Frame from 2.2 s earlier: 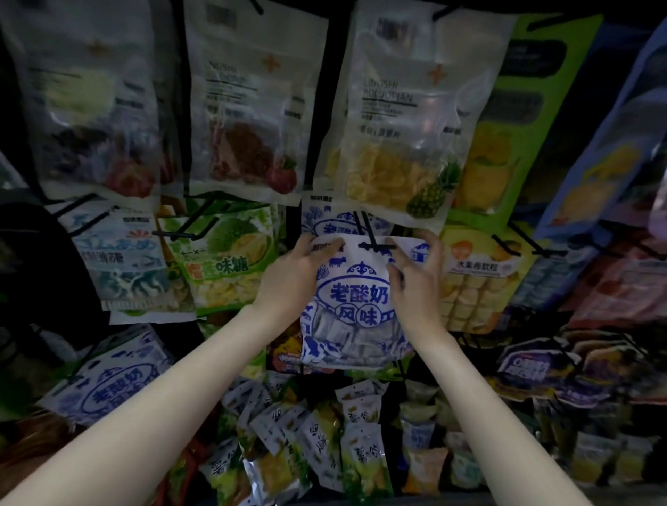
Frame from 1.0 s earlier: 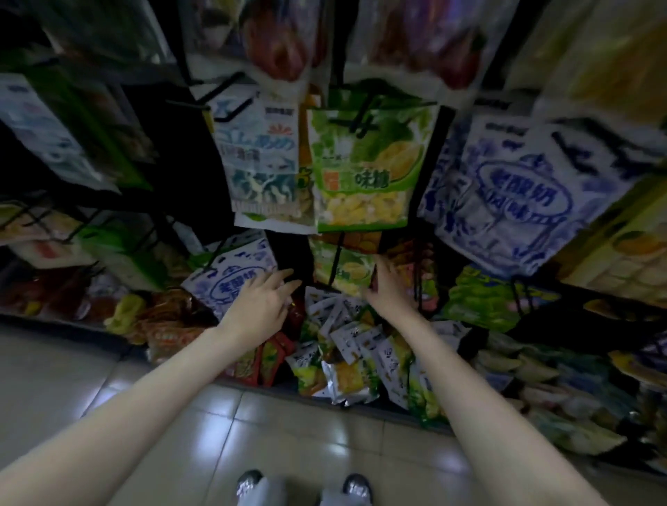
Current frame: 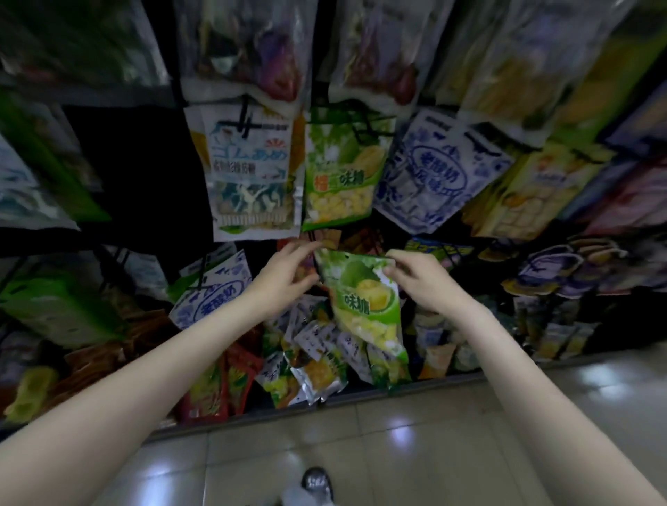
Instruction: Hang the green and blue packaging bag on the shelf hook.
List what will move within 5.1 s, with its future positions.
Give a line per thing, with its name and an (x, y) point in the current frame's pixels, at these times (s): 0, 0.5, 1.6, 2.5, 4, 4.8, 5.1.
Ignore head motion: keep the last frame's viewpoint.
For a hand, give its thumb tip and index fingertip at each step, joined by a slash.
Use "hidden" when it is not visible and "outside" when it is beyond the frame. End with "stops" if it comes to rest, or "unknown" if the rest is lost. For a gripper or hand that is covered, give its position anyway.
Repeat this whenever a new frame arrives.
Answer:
green durian candy bag: (362, 300) (364, 209) (370, 189) (352, 170) (345, 174) stops
blue and white yogurt candy bag: (212, 295) (212, 295) (212, 295) (212, 295) (204, 321) (416, 276) (474, 232)
left hand: (322, 272)/(327, 240) (331, 169)/(336, 137) (335, 186)/(358, 146) (265, 213)/(265, 170) (155, 317)/(157, 287) (408, 211)/(416, 216) (473, 164)/(473, 163)
right hand: (380, 266)/(377, 267) (400, 165)/(397, 148) (400, 163)/(387, 126) (357, 210)/(370, 170) (221, 298)/(227, 303) (464, 218)/(481, 201) (537, 180)/(520, 166)

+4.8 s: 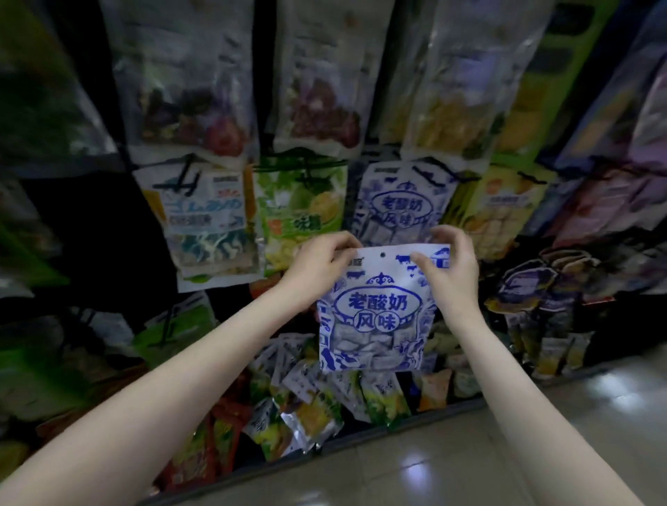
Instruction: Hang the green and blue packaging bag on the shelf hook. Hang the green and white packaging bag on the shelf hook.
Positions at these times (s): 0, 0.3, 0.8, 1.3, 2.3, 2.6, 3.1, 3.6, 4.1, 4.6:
blue and white yogurt candy bag: (377, 310) (445, 256) (441, 236) (413, 215) (392, 221) stops
light blue shark gummy bag: (203, 221) (203, 221) (203, 221) (203, 221) (203, 221) (205, 220) (193, 238) (201, 245) (213, 232) (213, 232)
left hand: (355, 248)/(364, 252) (417, 197)/(419, 195) (416, 176)/(419, 176) (375, 220)/(388, 191) (229, 296)/(230, 269) (160, 293)/(165, 265) (94, 314)/(108, 278) (108, 311)/(126, 277) (139, 324)/(147, 287) (128, 361)/(128, 327)
right hand: (413, 249)/(427, 231) (481, 206)/(462, 194) (468, 192)/(463, 173) (445, 190)/(441, 158) (310, 270)/(293, 240) (212, 228)/(239, 195) (202, 241)/(202, 230) (206, 243)/(211, 235) (240, 258)/(248, 247) (196, 337)/(197, 305)

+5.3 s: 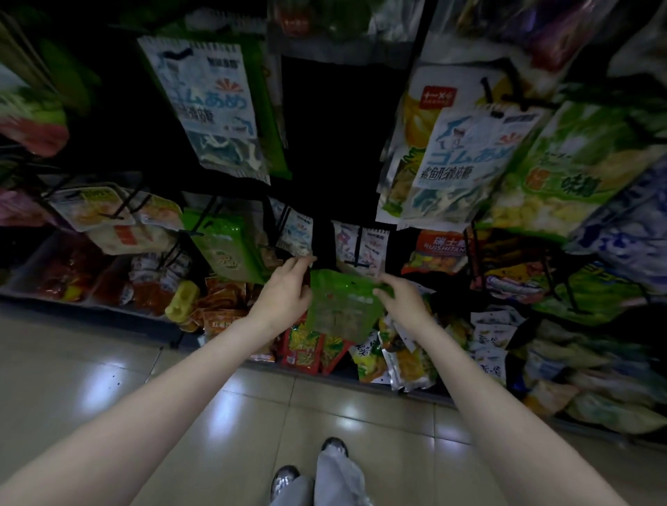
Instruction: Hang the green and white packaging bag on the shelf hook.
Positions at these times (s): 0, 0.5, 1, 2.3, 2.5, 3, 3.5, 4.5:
green seaweed snack bag: (344, 306) (346, 277) (338, 310) (362, 287) (292, 258) (95, 154) (109, 126) (101, 91)
left hand: (306, 284)/(314, 251) (314, 218)/(314, 210) (298, 231)/(305, 220) (312, 217)/(316, 208) (219, 184)/(225, 175) outside (18, 29)/(15, 25) (98, 121)/(115, 90)
right hand: (374, 288)/(370, 280) (391, 221)/(385, 211) (375, 236)/(372, 223) (382, 208)/(372, 203) (294, 173)/(272, 177) (72, 68)/(41, 49) (85, 52)/(59, 32) (213, 87)/(233, 91)

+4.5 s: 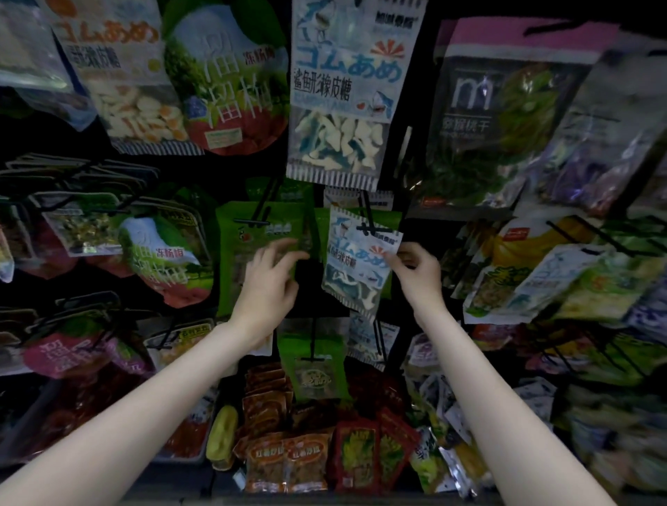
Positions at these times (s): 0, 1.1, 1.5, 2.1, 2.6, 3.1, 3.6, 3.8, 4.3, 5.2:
light blue shark gummy bag: (359, 263) (432, 427) (391, 404) (382, 388) (384, 394) (382, 386) (382, 340) (364, 345) stops
green seaweed snack bag: (314, 367) (314, 367) (314, 367) (314, 367) (314, 367) (314, 367) (314, 367) (314, 367) (306, 365) (280, 294)
left hand: (287, 281)/(304, 256) (350, 368)/(360, 342) (356, 380)/(363, 352) (357, 381)/(369, 355) (361, 380)/(364, 360) (360, 376)/(371, 343) (351, 386)/(360, 363) (324, 390)/(329, 373) (260, 397)/(271, 373) (227, 263)/(243, 246)
right hand: (384, 248)/(388, 247) (440, 385)/(438, 372) (412, 381)/(396, 363) (404, 368)/(392, 348) (406, 377)/(391, 366) (406, 367)/(392, 346) (406, 353)/(400, 334) (370, 341)/(365, 321) (326, 368)/(322, 361) (295, 244)/(271, 230)

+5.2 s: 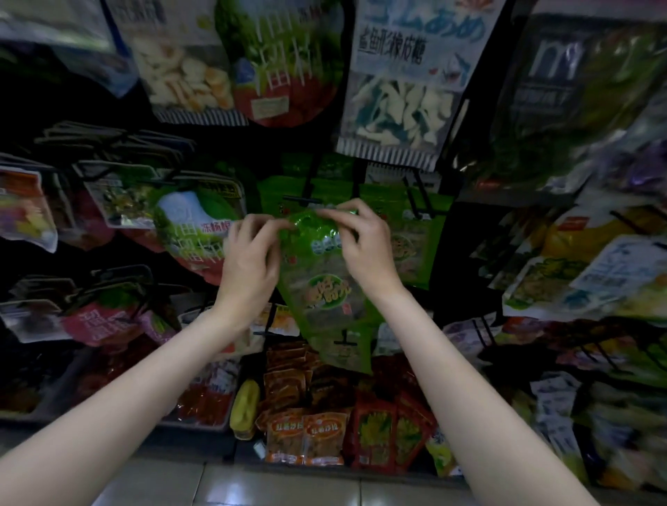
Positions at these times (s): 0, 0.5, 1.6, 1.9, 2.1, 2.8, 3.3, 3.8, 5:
green seaweed snack bag: (325, 276) (312, 256) (309, 209) (309, 209) (309, 209) hidden hidden hidden hidden
green seaweed snack bag: (409, 240) (409, 240) (394, 303) (337, 311) (305, 296) (304, 256) (317, 232) (317, 232) hidden
green seaweed snack bag: (346, 349) (346, 349) (346, 349) (346, 349) (346, 349) (346, 349) (346, 349) (338, 345) (312, 254)
left hand: (272, 241)/(288, 224) (288, 256)/(289, 211) (346, 271)/(343, 229) (305, 259)/(285, 230) (271, 247)/(258, 204) (281, 267)/(295, 225) (281, 317)/(300, 287) (287, 357)/(297, 341) (289, 200)/(278, 198)
right hand: (343, 224)/(318, 209) (336, 211)/(323, 184) (435, 247)/(440, 250) (378, 255)/(373, 244) (355, 241)/(325, 230) (341, 231)/(319, 194) (385, 314)/(376, 294) (358, 334)/(356, 323) (347, 221)/(322, 201)

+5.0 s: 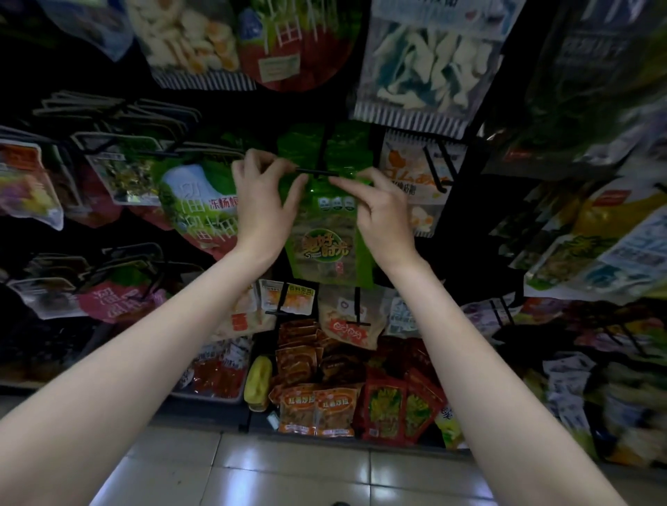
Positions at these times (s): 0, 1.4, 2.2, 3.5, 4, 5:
green seaweed snack bag: (326, 232) (323, 215) stops
light blue shark gummy bag: (432, 52) (432, 52) outside (457, 397) (432, 361) (426, 327)
left hand: (301, 173)/(290, 171) (344, 282)/(361, 256) (394, 95)/(355, 33) (435, 364)/(450, 342) (409, 350)/(411, 329) (403, 334)/(404, 301)
right hand: (364, 196)/(337, 174) (456, 311)/(444, 289) (446, 54)/(494, 2) (476, 348)/(466, 353) (446, 338)/(439, 337) (448, 318)/(441, 298)

